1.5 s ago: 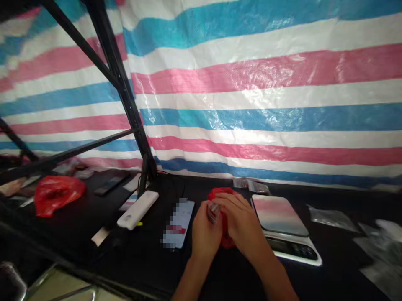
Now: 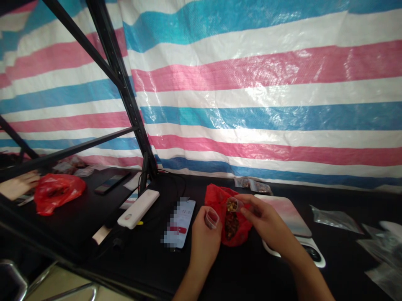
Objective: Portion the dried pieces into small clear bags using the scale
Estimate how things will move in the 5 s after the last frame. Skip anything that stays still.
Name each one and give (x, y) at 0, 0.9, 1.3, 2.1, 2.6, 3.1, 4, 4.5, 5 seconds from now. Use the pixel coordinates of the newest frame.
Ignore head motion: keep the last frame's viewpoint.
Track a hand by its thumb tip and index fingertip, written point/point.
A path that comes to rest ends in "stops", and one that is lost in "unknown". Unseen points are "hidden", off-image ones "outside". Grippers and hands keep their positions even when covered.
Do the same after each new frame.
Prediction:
small clear zip bag: (212, 219) (219, 221) (217, 219) (214, 217) (200, 213) (209, 213) (276, 209) stops
small clear scoop cup: (232, 205) (228, 211) (228, 207) (223, 208) (227, 210) (228, 212) (230, 216) stops
left hand: (218, 218)/(216, 219) (220, 218)/(224, 209) (219, 215)/(221, 211) (220, 212)/(217, 214) (206, 203)/(201, 204) unknown
right hand: (238, 208)/(231, 198) (237, 216)/(225, 204) (236, 212)/(228, 201) (232, 213)/(222, 203) (227, 210)/(222, 201) (224, 213)/(217, 216) (291, 200)/(288, 198) (311, 207)/(301, 203) (307, 208)/(297, 202)

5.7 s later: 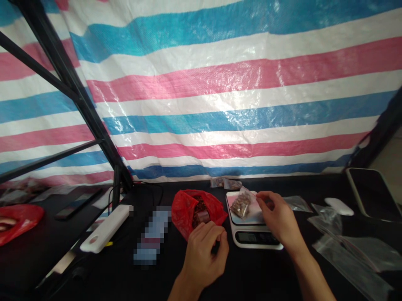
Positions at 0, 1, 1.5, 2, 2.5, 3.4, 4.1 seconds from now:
small clear zip bag: (242, 203) (199, 221) (196, 219) (197, 216) (201, 215) (209, 223) (211, 215)
left hand: (220, 232)/(227, 240) (199, 225)/(194, 210) (194, 224)/(191, 208) (195, 222)/(193, 206) (202, 220)/(194, 201) (212, 218)/(215, 213) (213, 226)/(204, 207)
right hand: (258, 197)/(256, 197) (245, 195)/(242, 195) (244, 195)/(242, 195) (204, 214)/(198, 220) (203, 214)/(199, 207) (209, 211)/(203, 216) (214, 208)/(212, 202)

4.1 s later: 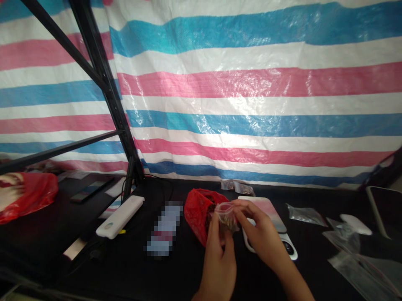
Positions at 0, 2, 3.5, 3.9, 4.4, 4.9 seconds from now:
small clear zip bag: (225, 217) (257, 214) (221, 222) (258, 214) (265, 215) (265, 215)
right hand: (233, 209)/(230, 204) (272, 205)/(269, 206) (229, 211)/(228, 208) (269, 203)/(267, 203) (305, 211)/(297, 207) (289, 209)/(281, 205)

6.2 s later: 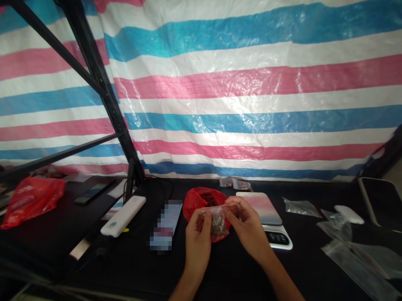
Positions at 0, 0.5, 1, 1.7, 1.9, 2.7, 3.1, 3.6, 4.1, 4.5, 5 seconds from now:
small clear zip bag: (217, 222) (208, 220) (218, 221) (226, 232) (236, 224) (257, 188) stops
small clear zip bag: (301, 207) (301, 207) (301, 207) (301, 207) (301, 207) (271, 214) (259, 217) (230, 225) (227, 224) (197, 216) (193, 212)
small clear scoop cup: (216, 213) (216, 213) (216, 213) (216, 213) hidden hidden hidden hidden hidden (212, 214) (212, 205)
left hand: (212, 210)/(213, 214) (203, 212)/(206, 213) (212, 214)/(215, 215) (219, 220)/(224, 225) (216, 217)/(222, 212) (212, 215)/(223, 219) (248, 233)/(245, 210) (233, 233)/(227, 205) (234, 238)/(220, 205) (198, 214)/(197, 213) (196, 217)/(194, 214)
right hand: (223, 206)/(225, 203) (211, 207)/(214, 201) (217, 212)/(220, 203) (230, 220)/(234, 212) (245, 211)/(247, 205) unknown

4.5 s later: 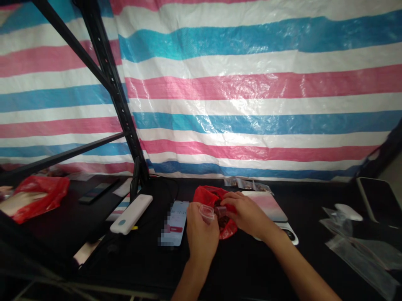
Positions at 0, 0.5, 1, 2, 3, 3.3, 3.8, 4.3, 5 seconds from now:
small clear zip bag: (207, 213) (201, 210) (202, 213) (199, 207) (211, 213) (208, 214) (201, 215) (216, 234) (207, 213)
small clear scoop cup: (222, 212) (220, 203) (224, 207) (226, 207) (216, 206) (217, 204) (216, 201) (224, 216) (226, 211)
red plastic bag of dried pieces: (216, 210) (220, 213) (220, 214) (224, 213) (227, 214) (227, 214) (227, 214) (227, 214) (230, 208)
left hand: (209, 211)/(207, 210) (204, 215)/(203, 212) (209, 217)/(208, 211) (207, 206)/(200, 198) (216, 210)/(214, 201) (214, 212)/(210, 200) (208, 210)/(203, 201) (221, 230)/(208, 209) (218, 211)/(207, 201)
right hand: (226, 209)/(218, 206) (223, 205)/(216, 202) (230, 210)/(221, 203) (225, 207)/(221, 199) (226, 212)/(206, 202) (223, 210)/(210, 204) (222, 203)/(211, 195) (233, 220)/(217, 215) (227, 213)/(217, 205)

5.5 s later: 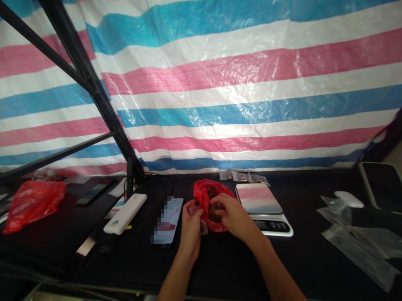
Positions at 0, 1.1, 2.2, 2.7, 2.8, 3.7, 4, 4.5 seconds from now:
small clear zip bag: (197, 216) (192, 214) (203, 220) (196, 217) (196, 221) (210, 232) (195, 222) (196, 225)
small clear scoop cup: (218, 209) (222, 210) (204, 212) (216, 204) (224, 205) (220, 214) (220, 211) (222, 214)
left hand: (201, 206)/(195, 200) (204, 207)/(192, 199) (212, 216)/(197, 195) (202, 211)/(192, 199) (202, 212)/(192, 203) (212, 231)/(199, 205) (205, 220)/(192, 204) (206, 222)/(192, 207)
right hand: (220, 212)/(208, 206) (221, 214)/(212, 205) (213, 213)/(193, 209) (222, 206)/(209, 199) (228, 207)/(214, 202) (231, 218)/(214, 213) (231, 217)/(213, 210) (232, 221)/(216, 215)

